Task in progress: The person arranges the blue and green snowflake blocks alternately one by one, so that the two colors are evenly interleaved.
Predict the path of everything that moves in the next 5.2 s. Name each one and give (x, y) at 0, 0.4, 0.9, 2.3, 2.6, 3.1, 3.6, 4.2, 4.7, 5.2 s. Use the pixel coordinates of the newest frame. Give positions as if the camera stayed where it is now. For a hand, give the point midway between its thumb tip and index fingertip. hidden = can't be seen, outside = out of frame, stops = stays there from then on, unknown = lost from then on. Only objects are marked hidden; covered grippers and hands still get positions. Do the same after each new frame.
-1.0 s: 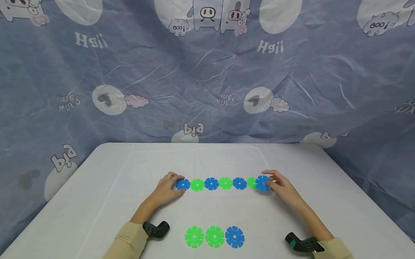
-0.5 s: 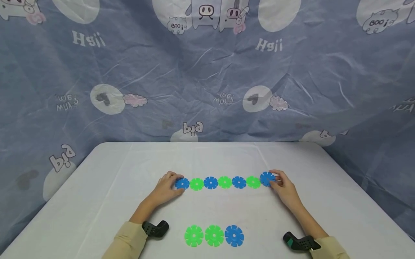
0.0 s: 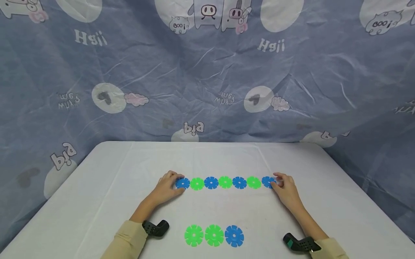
right hand: (278, 179) (274, 182) (274, 183) (228, 211) (219, 225) (217, 230) (215, 237) (215, 236) (215, 234) (216, 232)

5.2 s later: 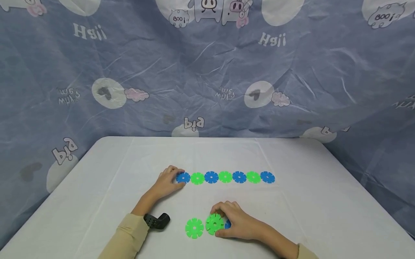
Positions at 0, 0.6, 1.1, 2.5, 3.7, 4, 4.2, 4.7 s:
green snowflake block: (215, 224) (219, 215) (251, 181) (283, 177) stops
blue snowflake block: (228, 224) (228, 224) (228, 224) (228, 224) (228, 224) (228, 224) (236, 228) (236, 228)
right hand: (217, 225) (220, 211) (252, 178) (288, 176) (243, 201) (236, 219) (236, 223) (238, 231)

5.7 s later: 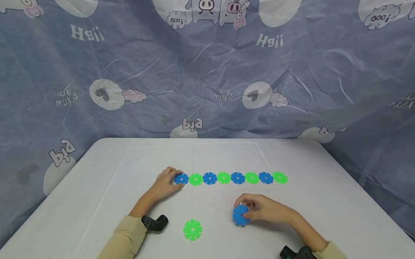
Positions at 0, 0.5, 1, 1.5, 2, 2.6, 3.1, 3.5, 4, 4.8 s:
blue snowflake block: (242, 215) (263, 190) (290, 174) (296, 173) (296, 177) stops
right hand: (244, 212) (267, 186) (295, 170) (304, 171) (303, 177) (300, 178) (301, 178) (300, 179) (300, 175) (252, 184)

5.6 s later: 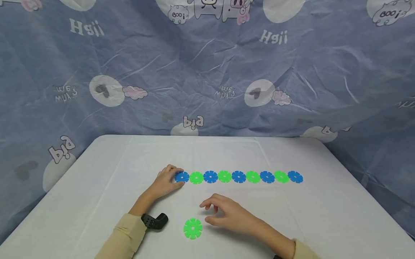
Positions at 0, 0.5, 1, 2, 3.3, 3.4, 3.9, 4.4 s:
green snowflake block: (193, 229) (193, 229) (193, 229) (199, 224) (256, 173) (264, 169) (301, 168) (310, 172)
right hand: (208, 214) (195, 229) (195, 229) (202, 223) (259, 168) (267, 165) (306, 164) (318, 171)

